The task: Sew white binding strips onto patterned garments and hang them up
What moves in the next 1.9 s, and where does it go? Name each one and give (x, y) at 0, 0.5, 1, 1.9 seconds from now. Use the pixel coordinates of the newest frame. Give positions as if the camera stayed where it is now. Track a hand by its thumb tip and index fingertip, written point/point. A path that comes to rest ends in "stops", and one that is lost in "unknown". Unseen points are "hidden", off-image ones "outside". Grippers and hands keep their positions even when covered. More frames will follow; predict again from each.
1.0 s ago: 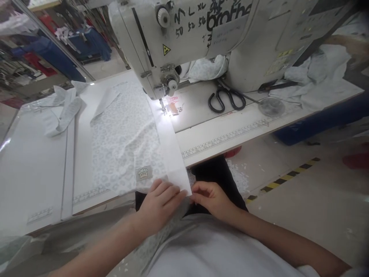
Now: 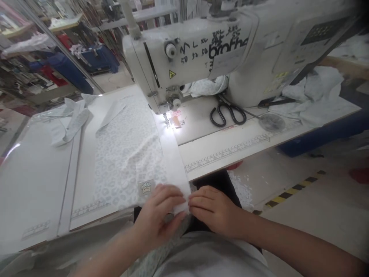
patterned garment panel with white binding: (135, 150) (127, 146) (127, 126) (124, 117)
left hand: (181, 205)/(187, 201) (170, 163)/(172, 151) (170, 155)/(174, 146) (161, 139)/(169, 134)
right hand: (193, 211)/(189, 215) (186, 188)/(182, 198) (177, 152)/(175, 161) (170, 131)/(166, 135)

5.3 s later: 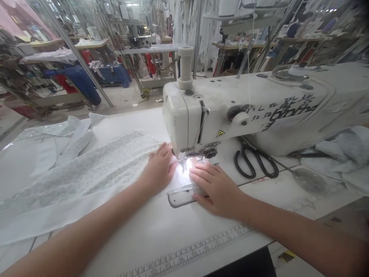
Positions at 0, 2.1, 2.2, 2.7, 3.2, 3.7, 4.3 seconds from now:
patterned garment panel with white binding: (92, 181) (56, 191) (49, 192) outside outside outside outside
black scissors: (254, 157) hidden (274, 196) outside outside outside (270, 182)
left hand: (176, 164)/(177, 167) (181, 163)/(181, 158) (179, 165)/(176, 165) (162, 267)/(162, 259) outside/(187, 269) outside outside/(168, 258)

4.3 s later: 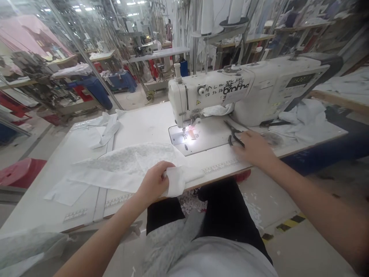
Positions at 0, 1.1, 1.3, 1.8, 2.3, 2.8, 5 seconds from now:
patterned garment panel with white binding: (127, 165) (162, 229) (183, 260) (171, 242) (139, 265) outside hidden
black scissors: (234, 135) (242, 136) stops
left hand: (171, 177)/(175, 170) outside (198, 226)/(203, 225) (176, 229)/(175, 225) (109, 258)/(104, 242) outside/(134, 247) outside
right hand: (230, 148)/(233, 142) outside/(226, 243) (199, 216)/(205, 210) (174, 209)/(179, 219) (181, 211)/(183, 211) (130, 252)/(129, 234) unknown

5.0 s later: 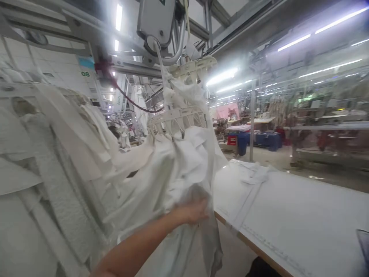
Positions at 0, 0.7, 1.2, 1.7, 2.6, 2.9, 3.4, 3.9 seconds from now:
patterned garment panel: (187, 169) (244, 202) outside (252, 269) outside outside outside hidden

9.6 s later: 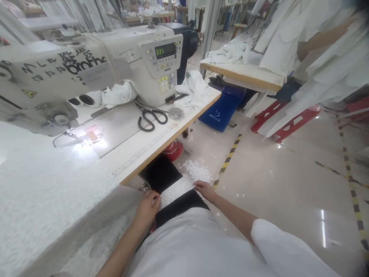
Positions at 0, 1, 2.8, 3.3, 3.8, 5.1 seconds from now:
patterned garment panel: (52, 200) (52, 200) (55, 223) (50, 224) (58, 214) (32, 204)
white binding strip: (176, 190) (90, 207) (107, 194) (103, 189) (100, 186) (97, 182)
left hand: (159, 198)/(160, 201) (53, 170)/(66, 164) (83, 165)/(88, 163) (84, 166)/(84, 153) (82, 164)/(82, 151) (85, 177)/(84, 165)
right hand: (190, 186)/(190, 187) (103, 233)/(105, 232) (125, 224)/(133, 231) (120, 217)/(130, 222) (114, 210)/(127, 217) (115, 206)/(123, 214)

